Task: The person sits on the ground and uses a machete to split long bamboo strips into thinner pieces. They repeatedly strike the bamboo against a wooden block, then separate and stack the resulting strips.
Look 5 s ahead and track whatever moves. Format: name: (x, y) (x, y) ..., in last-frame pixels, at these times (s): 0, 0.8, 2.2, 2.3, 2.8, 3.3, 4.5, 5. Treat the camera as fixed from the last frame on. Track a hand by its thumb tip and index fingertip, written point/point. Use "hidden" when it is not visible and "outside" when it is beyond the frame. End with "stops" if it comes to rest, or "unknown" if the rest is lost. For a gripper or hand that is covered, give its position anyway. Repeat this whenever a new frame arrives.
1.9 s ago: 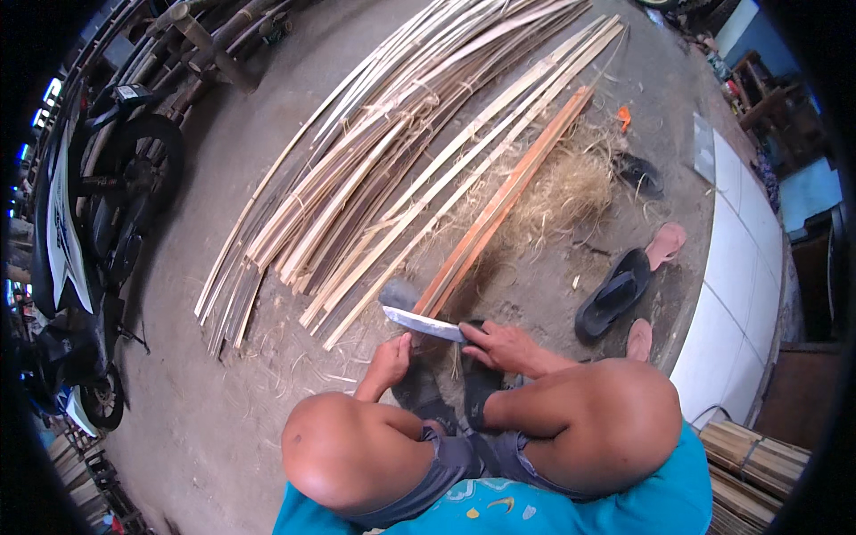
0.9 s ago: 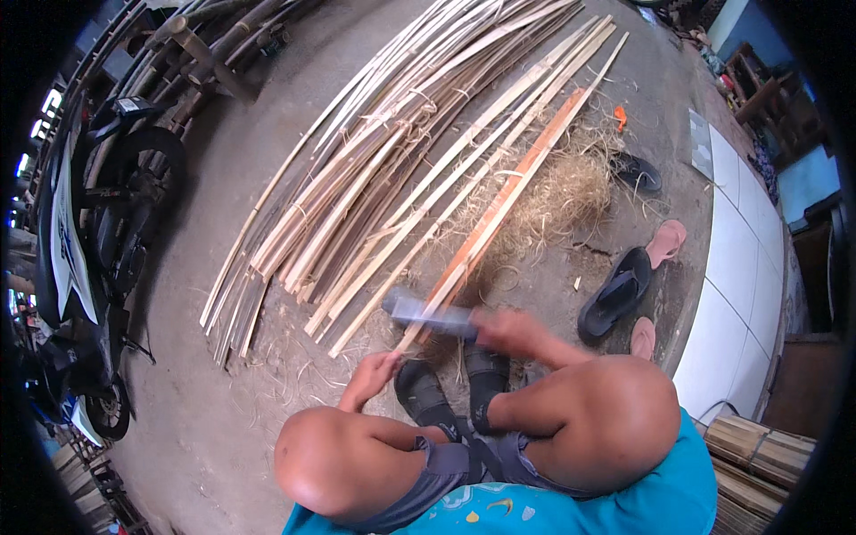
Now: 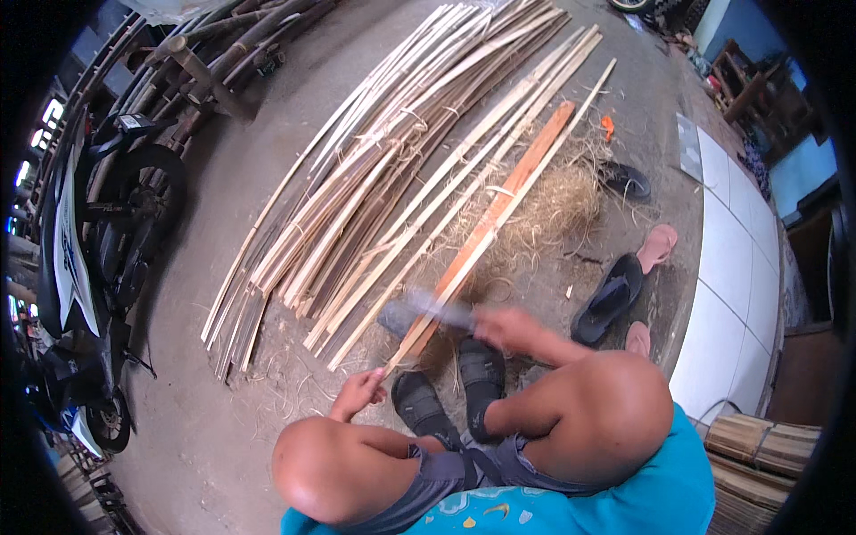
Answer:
machete with dark handle: (444, 312) (464, 272) (578, 205) (545, 223) (565, 213) (457, 294) (438, 313) (485, 256)
long thin bamboo strip: (451, 286) (439, 296) (443, 300) (433, 313) (423, 330) (421, 339) (398, 349) (399, 357)
left hand: (378, 375)/(381, 392) (386, 365)/(389, 381) (376, 377)/(376, 384) (380, 375)/(377, 379) (388, 377)/(389, 388) (397, 368)/(400, 387) (378, 372)/(381, 389) (376, 386)/(378, 404)
right hand: (518, 270)/(521, 261) (502, 296)/(506, 278) (576, 244)/(587, 230) (552, 266)/(560, 246) (516, 289)/(520, 267) (493, 315)/(493, 295) (513, 280)/(515, 263) (504, 293)/(506, 279)

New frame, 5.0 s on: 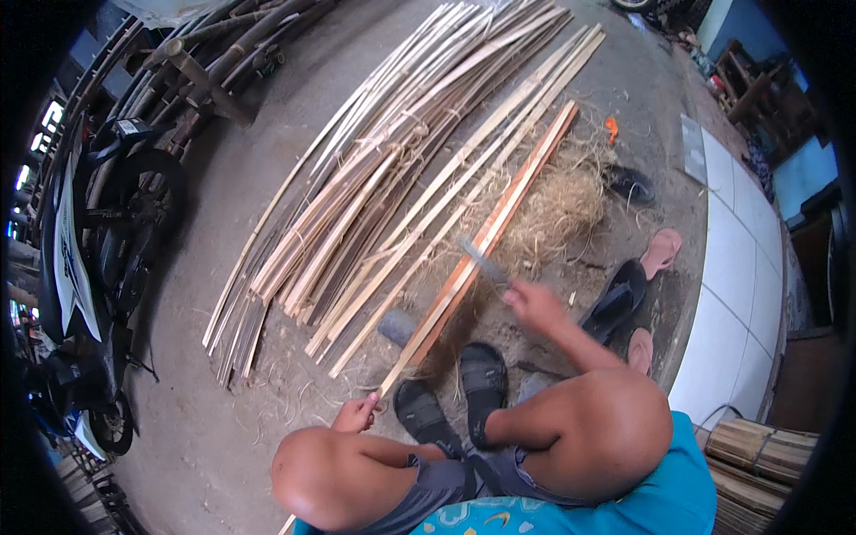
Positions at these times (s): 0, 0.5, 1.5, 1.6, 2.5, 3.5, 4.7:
machete with dark handle: (487, 266) (439, 351) (584, 223) (584, 216) (456, 310) (574, 265) (560, 296)
long thin bamboo strip: (400, 366) (402, 368) (374, 383) (386, 378) (397, 363) (507, 260) (525, 245)
left hand: (377, 395)/(378, 413) (383, 382)/(386, 401) (367, 399)/(362, 406) (375, 390)/(373, 401) (382, 374)/(384, 394) (422, 323)/(418, 333) (431, 317)/(436, 308)
right hand: (505, 304)/(507, 289) (491, 339)/(486, 320) (569, 257)/(575, 248) (575, 251)/(581, 244) (498, 321)/(497, 303) (551, 290)/(563, 281) (583, 315)/(607, 299)

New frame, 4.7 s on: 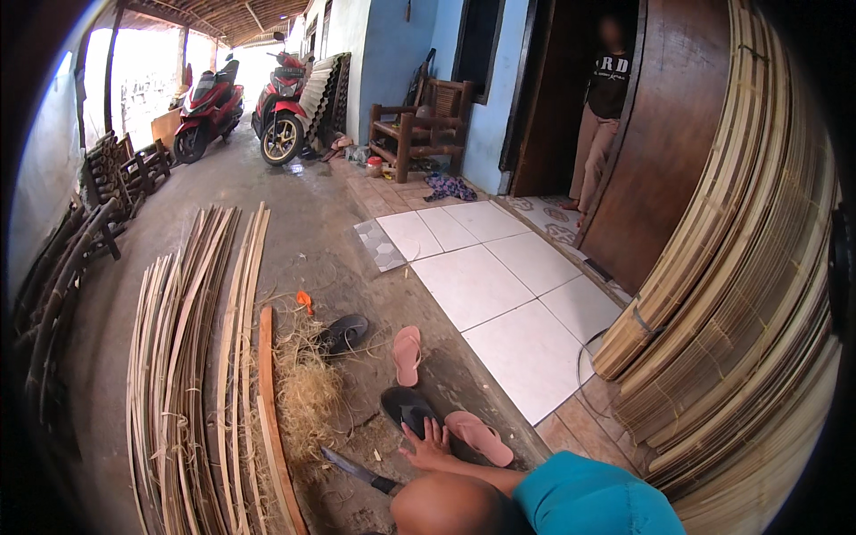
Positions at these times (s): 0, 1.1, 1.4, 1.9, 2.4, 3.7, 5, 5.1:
machete with dark handle: (361, 472) (361, 472) (361, 472) (361, 472) (361, 472) (361, 472) (317, 477) (304, 500)
long thin bamboo strip: (277, 481) (267, 450) (268, 449) (268, 446) (268, 450) (274, 461) outside outside
left hand: outside outside outside/(260, 534) outside/(261, 531) outside/(261, 534) outside outside outside
right hand: (400, 452)/(404, 424) (409, 452)/(413, 428) (437, 440)/(445, 427) (440, 437)/(446, 431) (444, 436)/(448, 429) (429, 436)/(435, 415) (361, 494)/(346, 469) (350, 510)/(332, 492)

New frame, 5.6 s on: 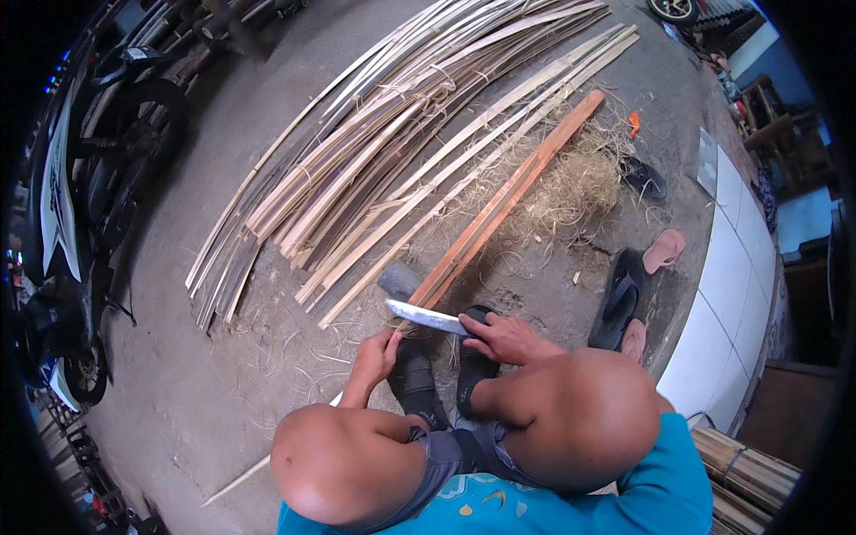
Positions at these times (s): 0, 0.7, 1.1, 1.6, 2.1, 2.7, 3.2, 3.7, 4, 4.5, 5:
machete with dark handle: (433, 320) (481, 259) (449, 284) (562, 228) (465, 270) (526, 210) (524, 200) (553, 231) (501, 315) (479, 222) (438, 276)
long thin bamboo strip: (389, 342) (362, 358) (378, 336) (363, 358) (368, 349) (319, 406) stops
long thin bamboo strip: hidden hidden hidden hidden hidden (475, 132) (476, 127) (490, 115) (510, 128) (534, 167) (535, 171)
left hand: (399, 337)/(395, 343) (373, 344)/(374, 364) (389, 329)/(392, 341) (391, 332)/(386, 335) (379, 332)/(381, 353) (309, 285)/(309, 267) (422, 215)/(417, 202) (420, 153)/(415, 158) (479, 159)/(478, 165) (515, 186)/(510, 188) (523, 182)/(514, 183)
right hand: (488, 305)/(490, 288) (499, 295)/(499, 274) (505, 285)/(504, 265) (530, 274)/(534, 258) (505, 293)/(507, 270) (496, 217)/(501, 221) (499, 208)/(508, 214) (516, 270)/(528, 264) (496, 339)/(491, 312) (499, 297)/(498, 284) (485, 316)/(481, 308)

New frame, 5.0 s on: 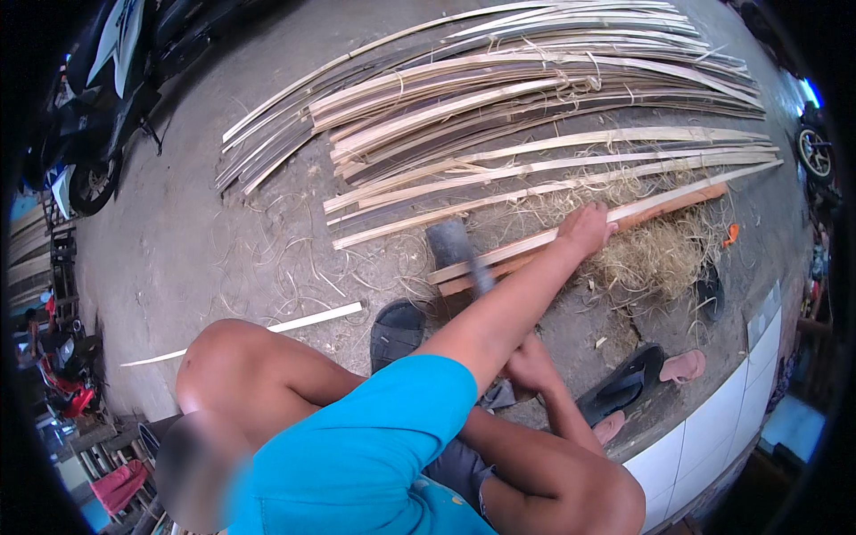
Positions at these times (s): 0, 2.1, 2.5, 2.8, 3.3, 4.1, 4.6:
machete with dark handle: (479, 274) (475, 292) (478, 278) (538, 243) (459, 262) (494, 259) (530, 265)
long thin bamboo strip: (622, 211) (631, 212) (629, 209) (629, 209) (629, 206) (610, 219) (594, 234)
left hand: (610, 219)/(600, 213) (617, 227)/(603, 221) (617, 223)/(604, 221) (620, 224)/(604, 220) (600, 225)/(587, 223) (418, 279)/(414, 290) (411, 291)/(398, 290)
right hand: (499, 331)/(499, 318) (496, 363)/(507, 343) (493, 347)/(503, 324) (511, 335)/(518, 321) (486, 338)/(489, 332) (524, 306)/(536, 287) (559, 308)/(567, 303)

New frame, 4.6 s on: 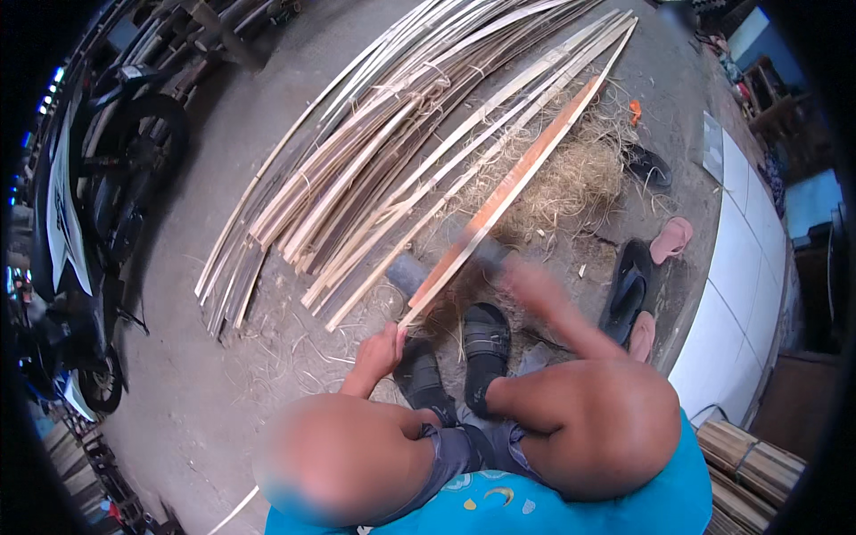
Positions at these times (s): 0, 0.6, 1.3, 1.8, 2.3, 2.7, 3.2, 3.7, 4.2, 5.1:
machete with dark handle: (481, 251) (473, 256) (531, 209) (452, 271) (562, 212) (486, 236) (547, 197) (518, 210) (478, 232) (438, 282)
long thin bamboo strip: (515, 194) (510, 180) (499, 215) (497, 211) (501, 215) (479, 225) (480, 239) (447, 263) (442, 267) (433, 275)
left hand: (405, 328)/(396, 334) (395, 320)/(399, 335) (373, 343)/(374, 354) (369, 352)/(367, 350) (385, 348)/(375, 346) (376, 350)/(372, 344) (385, 358)/(381, 352) (428, 421)/(414, 403) (376, 352)/(372, 350) (373, 374)/(370, 367)
right hand: (525, 267)/(531, 260) (491, 303)/(493, 289) (528, 255)/(532, 241) (516, 268)/(514, 255) (548, 252)/(552, 245) (515, 269)/(520, 253) (551, 233)/(558, 222) (559, 230)/(562, 219) (517, 259)/(521, 251) (505, 287)/(506, 271)

